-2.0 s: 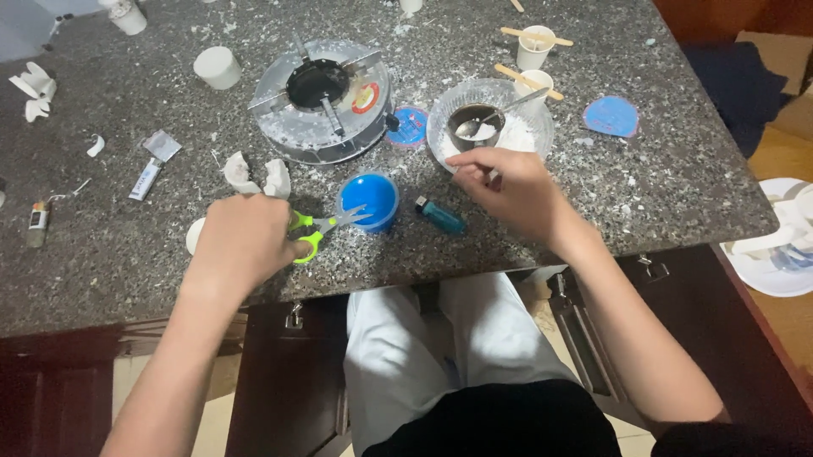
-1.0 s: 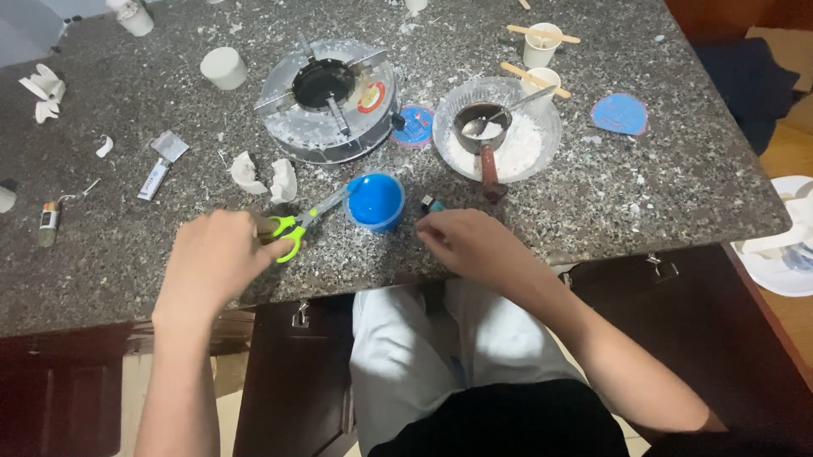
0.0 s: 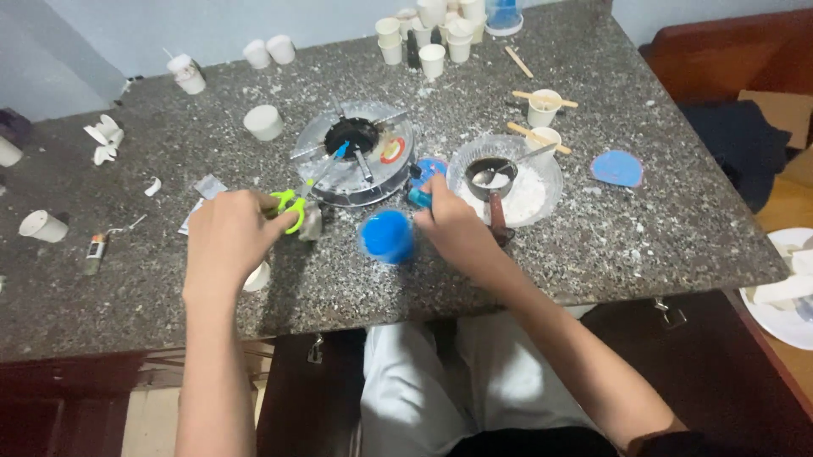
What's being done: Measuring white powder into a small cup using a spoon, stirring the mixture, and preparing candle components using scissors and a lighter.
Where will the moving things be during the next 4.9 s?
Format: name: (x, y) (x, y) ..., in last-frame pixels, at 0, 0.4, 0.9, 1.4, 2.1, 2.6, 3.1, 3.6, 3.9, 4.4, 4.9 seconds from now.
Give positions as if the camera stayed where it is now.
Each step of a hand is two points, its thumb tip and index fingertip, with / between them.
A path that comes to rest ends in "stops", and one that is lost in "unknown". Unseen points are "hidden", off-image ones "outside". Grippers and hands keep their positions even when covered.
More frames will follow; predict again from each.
green-handled scissors: (302, 196) (299, 177) (295, 158) (295, 159) (294, 158) (297, 157) (298, 160) (301, 162) (303, 162) (304, 162) (289, 170)
teal lighter: (419, 197) (393, 161) (363, 134) (361, 133) (361, 132) (361, 134) (360, 138) (367, 139) (366, 138) (372, 139) (377, 140)
left hand: (296, 217)/(278, 210) (296, 196)/(279, 190) (285, 176)/(268, 169) (286, 180)/(268, 170) (286, 180)/(270, 172) (288, 179)/(270, 169) (289, 182)/(271, 174) (291, 182)/(273, 172) (291, 181)/(275, 171) (293, 183)/(277, 173) (283, 190)/(266, 184)
right hand: (423, 213)/(428, 202) (395, 158)/(391, 163) (358, 115)/(360, 142) (360, 113)/(363, 140) (356, 103)/(359, 142) (352, 110)/(357, 148) (344, 108)/(348, 140) (355, 97)/(351, 138) (363, 120)/(356, 139) (375, 118)/(362, 138) (393, 51)/(389, 63)

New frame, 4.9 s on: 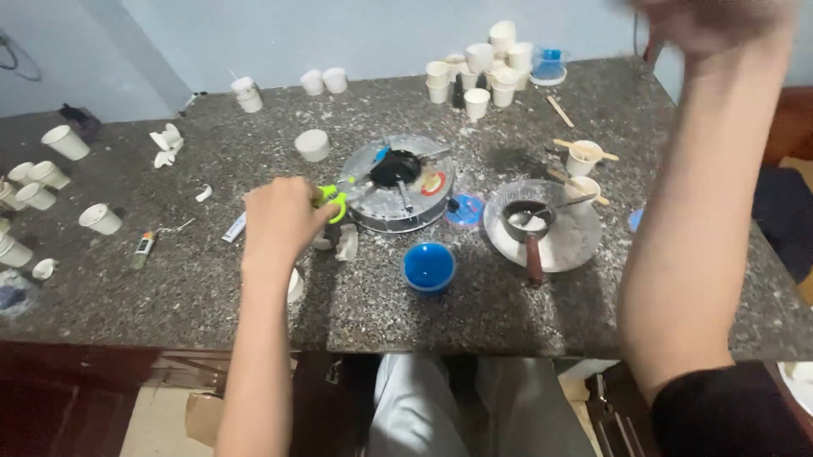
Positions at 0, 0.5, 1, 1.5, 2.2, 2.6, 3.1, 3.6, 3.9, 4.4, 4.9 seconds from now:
green-handled scissors: (344, 193) (348, 191) (352, 196) (360, 195) (368, 204) (373, 205) (374, 204) (366, 204) (358, 194) (363, 193) (360, 207)
teal lighter: (426, 173) (433, 175) (440, 178) (426, 174) (429, 184) (425, 187) (425, 186) (455, 197) (475, 260) (472, 354) (483, 387)
left hand: (337, 211)/(321, 204) (343, 210)/(327, 206) (345, 218)/(331, 210) (348, 217)/(334, 207) (362, 224)/(342, 213) (364, 225)/(345, 213) (365, 224)/(346, 212) (357, 222)/(342, 213) (351, 212)/(336, 205) (362, 207)/(334, 212) (369, 215)/(351, 238)
right hand: (459, 97)/(451, 107) (452, 116)/(459, 108) (421, 139)/(431, 177) (428, 151)/(425, 180) (429, 156)/(416, 186) (426, 168)/(414, 186) (424, 168)/(412, 186) (476, 161)/(444, 190) (507, 217)/(450, 242) (480, 313)/(445, 343) (482, 354)/(457, 379)

